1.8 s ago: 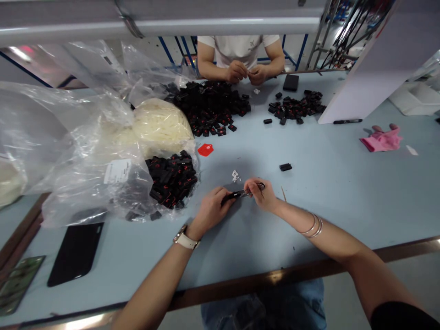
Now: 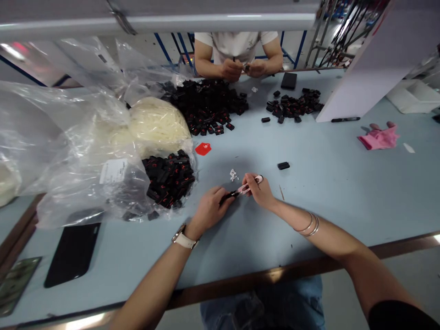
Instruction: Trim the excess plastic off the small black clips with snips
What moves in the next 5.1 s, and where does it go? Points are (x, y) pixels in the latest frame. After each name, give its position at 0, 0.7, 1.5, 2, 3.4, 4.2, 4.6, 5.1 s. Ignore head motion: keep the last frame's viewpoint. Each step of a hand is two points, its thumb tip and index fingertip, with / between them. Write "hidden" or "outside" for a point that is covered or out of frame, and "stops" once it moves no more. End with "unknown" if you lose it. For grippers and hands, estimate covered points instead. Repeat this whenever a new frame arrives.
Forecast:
right hand: (246, 174)/(245, 187) (246, 175)/(245, 188) (244, 172)/(244, 186) (246, 173)/(244, 185) (235, 182)/(238, 191) (250, 168)/(248, 184) (243, 174)/(242, 186) (253, 163)/(249, 180)

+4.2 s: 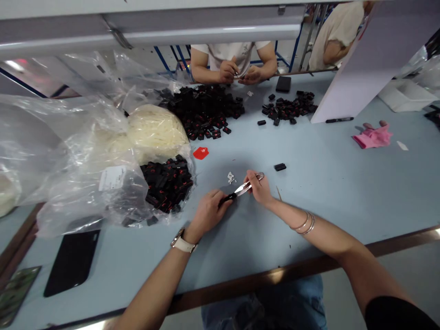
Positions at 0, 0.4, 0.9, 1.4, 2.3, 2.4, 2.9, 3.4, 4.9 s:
metal snips: (248, 184) (245, 187) (250, 183) (250, 184) (252, 177) (254, 170) (283, 161) (241, 187) (242, 181)
small black clip: (280, 167) (280, 167) (280, 167) (280, 167) (280, 167) (280, 167) (280, 167) (235, 191) (227, 197)
left hand: (230, 200)/(227, 203) (230, 199)/(227, 204) (231, 200)/(228, 201) (230, 200)/(231, 197) (220, 190)/(213, 178) (222, 192)/(218, 182) (224, 195)/(224, 190) (230, 200)/(229, 192) (229, 201)/(230, 199)
right hand: (246, 170)/(245, 185) (240, 176)/(240, 188) (250, 165)/(246, 182) (249, 166)/(246, 184) (244, 168)/(244, 184) (244, 165)/(247, 180) (282, 171)/(283, 168) (232, 198)/(231, 191) (245, 181)/(235, 181)

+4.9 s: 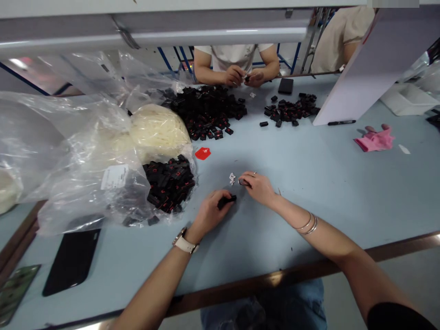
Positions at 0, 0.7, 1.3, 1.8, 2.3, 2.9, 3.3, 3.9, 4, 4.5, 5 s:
metal snips: (244, 182) (241, 185) (241, 192) (241, 192) (238, 194) (243, 190) (242, 192) (240, 196) (240, 197) (235, 201) (237, 200)
right hand: (246, 183)/(236, 182) (242, 183)/(240, 185) (240, 193)/(236, 191) (241, 193)/(233, 190) (240, 194)/(232, 191) (235, 191)/(233, 189) (234, 194)/(232, 191) (238, 198)/(230, 194) (237, 198)/(230, 195) (234, 199)/(227, 195) (235, 200)/(227, 193)

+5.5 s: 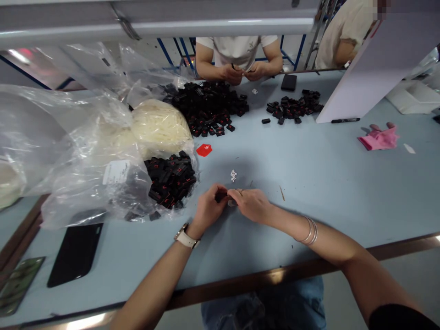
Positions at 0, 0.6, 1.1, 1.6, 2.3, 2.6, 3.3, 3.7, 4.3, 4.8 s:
metal snips: (233, 202) (250, 190) (250, 187) (248, 188) (246, 188) (243, 192) (250, 185) (249, 186) (248, 186) (241, 193)
small black clip: (223, 194) (232, 192) stops
right hand: (233, 199)/(230, 198) (244, 188)/(235, 186) (250, 178)/(241, 190) (245, 180)/(238, 192) (240, 183)/(235, 191) (236, 188)/(234, 194) (248, 175)/(240, 188) (248, 176)/(240, 189) (242, 178)/(238, 190) (234, 189)/(234, 195)

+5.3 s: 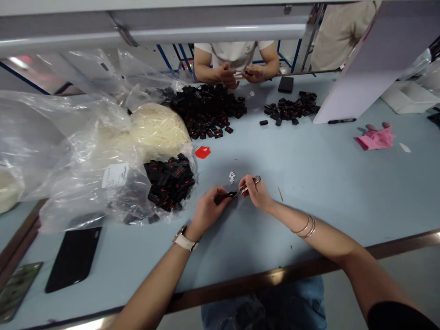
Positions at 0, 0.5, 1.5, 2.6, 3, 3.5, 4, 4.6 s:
metal snips: (249, 185) (247, 188) (252, 182) (261, 154) (264, 125) (266, 127) (264, 170) (234, 199)
small black clip: (263, 123) (263, 123) (263, 123) (263, 123) (263, 123) (264, 121) (259, 164) (225, 198)
left hand: (230, 198)/(226, 195) (230, 198)/(226, 196) (192, 180)/(194, 183) (229, 198)/(230, 198) (229, 198)/(230, 198) (229, 197)/(230, 199) (229, 197)/(230, 198) (229, 198)/(231, 190)
right hand: (246, 175)/(239, 188) (240, 181)/(237, 192) (248, 170)/(244, 183) (260, 148)/(254, 141) (264, 126)/(265, 117) (264, 127)/(265, 123) (263, 167)/(258, 159) (229, 202)/(233, 196)

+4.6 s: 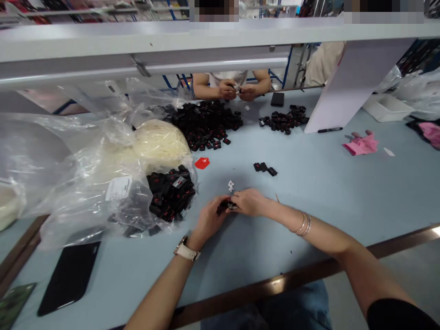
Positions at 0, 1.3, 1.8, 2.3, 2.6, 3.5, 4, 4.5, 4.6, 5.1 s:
metal snips: (233, 207) (240, 190) (241, 192) (242, 191) (238, 200) (237, 206) (239, 200) (237, 204) (237, 205) (234, 210)
left hand: (228, 207)/(229, 198) (228, 206)/(228, 201) (225, 204)/(226, 198) (225, 204)/(223, 200) (225, 203)/(227, 198) (229, 208)/(231, 194) (227, 206)/(225, 204) stops
right hand: (228, 211)/(232, 204) (240, 190)/(237, 190) (242, 190)/(235, 190) (241, 191)/(233, 191) (237, 199)/(229, 198) (235, 205)/(229, 205) (237, 201)/(228, 197) (235, 205)/(225, 199) (233, 206)/(225, 200) (232, 207)/(224, 203)

